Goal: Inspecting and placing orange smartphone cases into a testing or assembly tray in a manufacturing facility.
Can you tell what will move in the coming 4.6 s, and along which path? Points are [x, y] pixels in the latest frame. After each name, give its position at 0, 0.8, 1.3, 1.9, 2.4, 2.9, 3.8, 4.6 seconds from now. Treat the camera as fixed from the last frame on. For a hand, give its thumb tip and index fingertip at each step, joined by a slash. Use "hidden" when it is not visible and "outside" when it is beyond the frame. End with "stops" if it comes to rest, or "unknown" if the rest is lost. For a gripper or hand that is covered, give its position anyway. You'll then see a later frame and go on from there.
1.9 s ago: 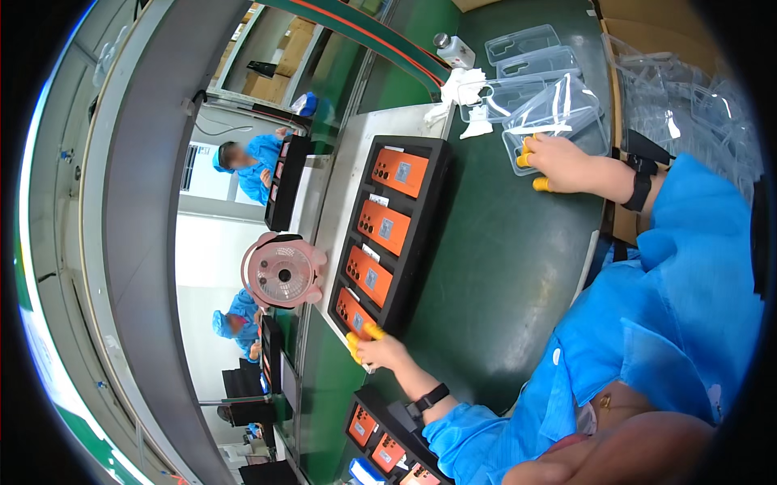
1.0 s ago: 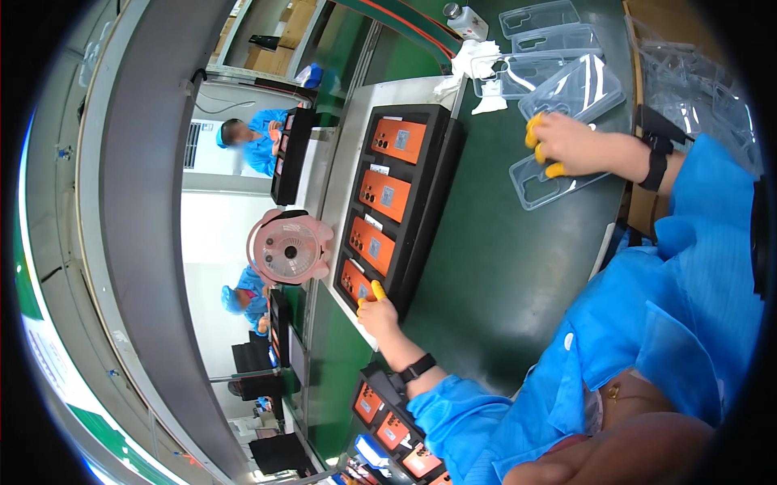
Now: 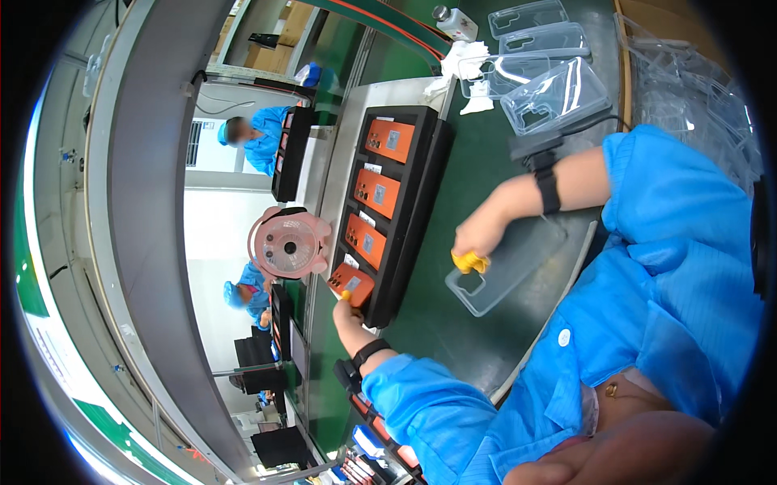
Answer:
orange smartphone: [352, 285] [522, 272] [491, 281] [490, 282] [484, 284] [422, 286] [351, 284] [348, 290]
clear phone case: [505, 264] [502, 275] [489, 283] [489, 284] [484, 285] [421, 288] [350, 284] [348, 290]
left hand: [335, 289]/[345, 290] [515, 309]/[471, 273] [498, 326]/[450, 309] [483, 313]/[471, 307] [466, 334]/[455, 297] [469, 281]/[463, 278] [371, 304]/[364, 312] [361, 309]/[367, 309]
right hand: [474, 261]/[469, 263] [532, 290]/[526, 278] [518, 292]/[474, 251] [503, 285]/[487, 254] [494, 291]/[486, 252] [421, 309]/[418, 277] [365, 291]/[345, 268] [396, 146]/[394, 128]

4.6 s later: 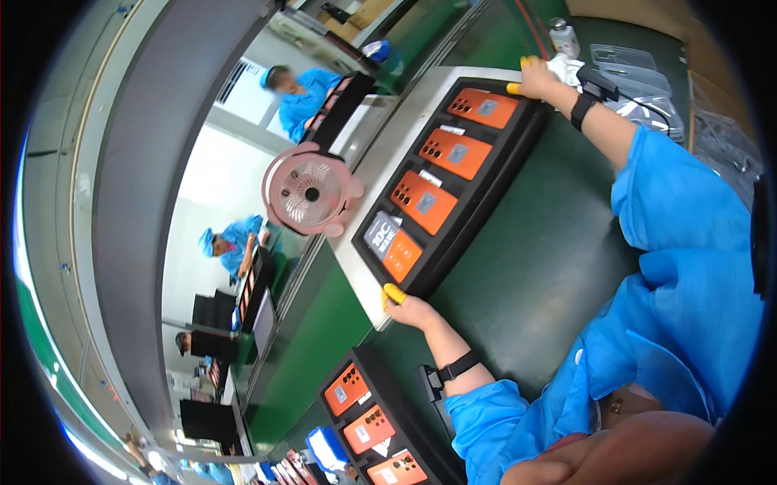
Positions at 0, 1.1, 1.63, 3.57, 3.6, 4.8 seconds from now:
orange smartphone: [424, 201] [424, 201] [406, 204] [584, 268] [576, 268] [475, 186]
clear phone case: hidden [632, 115] [621, 112] [583, 268] [576, 269] [476, 186]
left hand: [388, 283]/[389, 289] [420, 237]/[401, 237] [403, 225]/[393, 230] [578, 312]/[542, 294] [570, 308]/[548, 297] [514, 266]/[504, 253]
right hand: [496, 115]/[496, 99] [627, 140]/[622, 123] [613, 132]/[612, 118] [593, 287]/[568, 225] [590, 289]/[566, 225] [475, 203]/[473, 193]

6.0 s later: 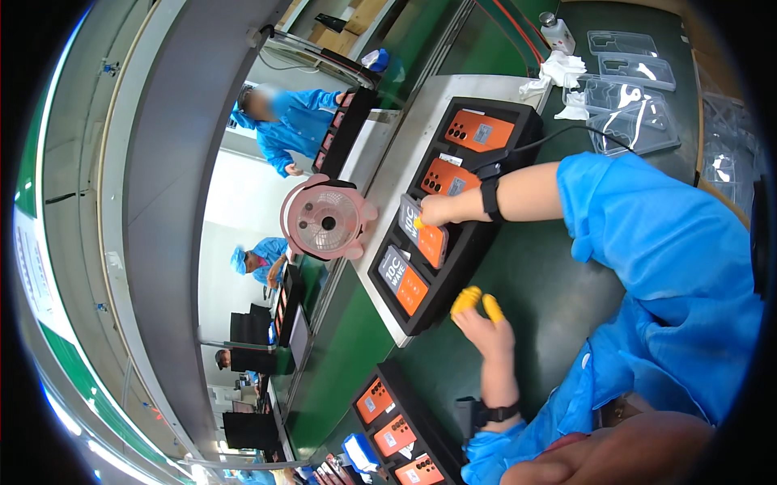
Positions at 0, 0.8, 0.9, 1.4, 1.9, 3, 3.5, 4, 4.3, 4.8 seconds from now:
orange smartphone: [449, 181] [449, 181] [449, 181] [430, 191] [436, 217] [590, 270] [578, 267] [543, 269] [503, 268] [450, 180]
clear phone case: [633, 126] [621, 128] [614, 122] [586, 92] [596, 275] [583, 268] [571, 266] [539, 266] [503, 265] [450, 179]
left hand: [487, 295]/[476, 291] [490, 275]/[482, 275] [477, 253]/[468, 255] [422, 199]/[413, 204] [413, 237]/[414, 223] [595, 326]/[531, 292] [560, 292]/[552, 289] [594, 283]/[591, 271] [542, 266]/[542, 260] [517, 268]/[515, 255]
right hand: [417, 228]/[427, 217] [624, 154]/[615, 131] [616, 149]/[608, 129] [594, 117]/[585, 65] [582, 263]/[559, 240] [606, 291]/[574, 234] [586, 272]/[565, 235] [550, 289]/[543, 259] [507, 282]/[503, 252] [443, 188]/[453, 166]

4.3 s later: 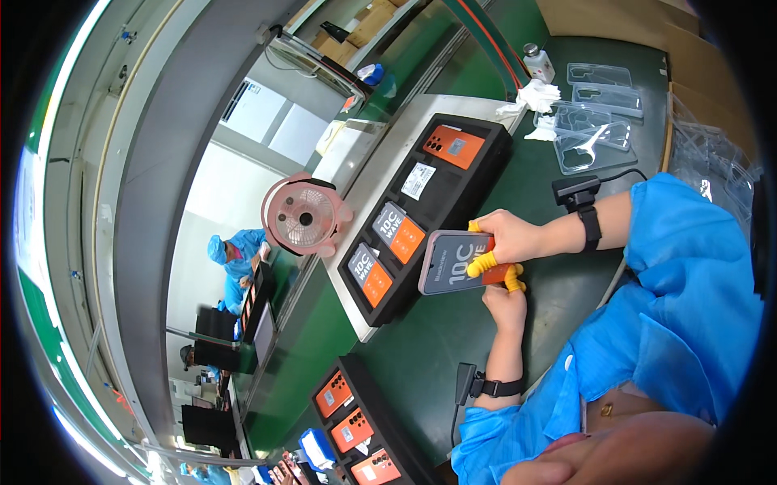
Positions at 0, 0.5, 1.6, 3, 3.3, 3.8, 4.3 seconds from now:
orange smartphone: [471, 262] [432, 186] stops
orange smartphone: [453, 145] [453, 145] [453, 145] [559, 261] [556, 246] [537, 274] [522, 278]
clear phone case: [471, 262] [432, 186] stops
clear phone case: [595, 152] [595, 152] [560, 241] [549, 249] [555, 247] [536, 275] [521, 279]
left hand: [509, 268]/[509, 264] [485, 269]/[485, 258] [464, 217]/[453, 211] [540, 296]/[507, 262] [545, 288]/[508, 264] [532, 295]/[516, 287] [541, 310]/[522, 286]
right hand: [473, 273]/[472, 247] [424, 192]/[436, 175] [559, 231]/[553, 224] [577, 258]/[564, 244] [581, 268]/[548, 222] [567, 289]/[535, 233] [537, 279]/[532, 258]

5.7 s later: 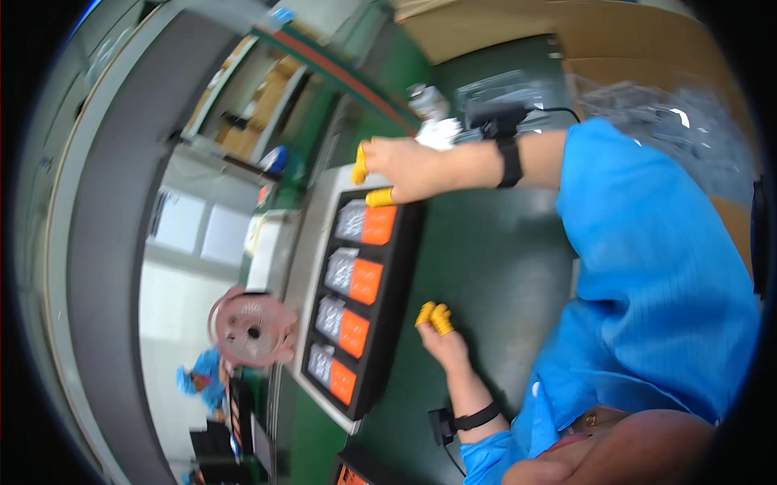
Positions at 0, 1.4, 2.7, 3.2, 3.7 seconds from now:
bunch of clear phone cases: hidden [579, 118] [468, 51] [495, 145] [498, 141]
left hand: [433, 311]/[431, 305] [573, 138]/[566, 115] [500, 78]/[470, 60] [515, 189]/[504, 172] [490, 186]/[488, 166]
right hand: [377, 199]/[364, 181] [623, 129]/[601, 98] [530, 43]/[511, 19] [528, 117]/[502, 115] [464, 87]/[462, 84]

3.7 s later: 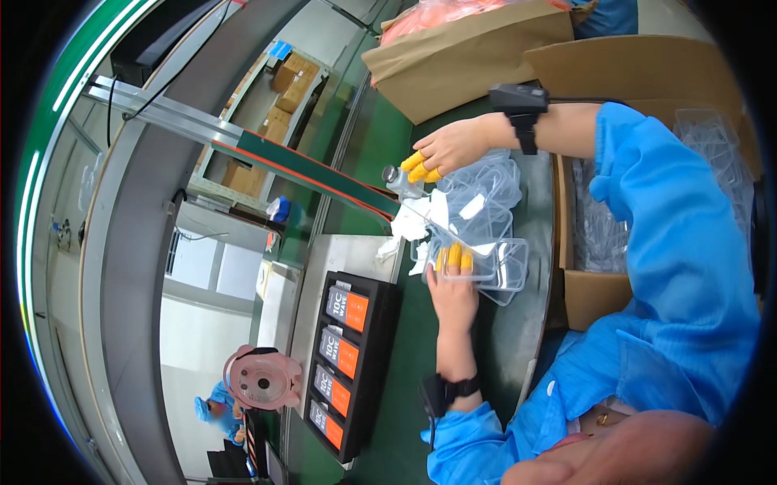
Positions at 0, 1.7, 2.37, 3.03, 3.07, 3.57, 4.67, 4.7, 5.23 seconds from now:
black tray of orange phones: hidden outside outside [332, 457] [324, 440] [329, 367] [334, 363] stops
clear phone case: hidden hidden hidden hidden hidden [470, 303] [472, 350] [475, 349] [479, 363]
left hand: [469, 275]/[467, 255] outside outside outside outside/[313, 482] [324, 380]/[328, 370] [362, 370]/[341, 373] [364, 370]/[343, 373] [352, 432]/[328, 432]
right hand: [445, 171]/[443, 167] [461, 482]/[448, 472] outside [335, 371]/[323, 368] [341, 343]/[330, 340] [483, 342]/[467, 329] [351, 392]/[344, 382] [345, 393]/[339, 383] [491, 379]/[479, 373]

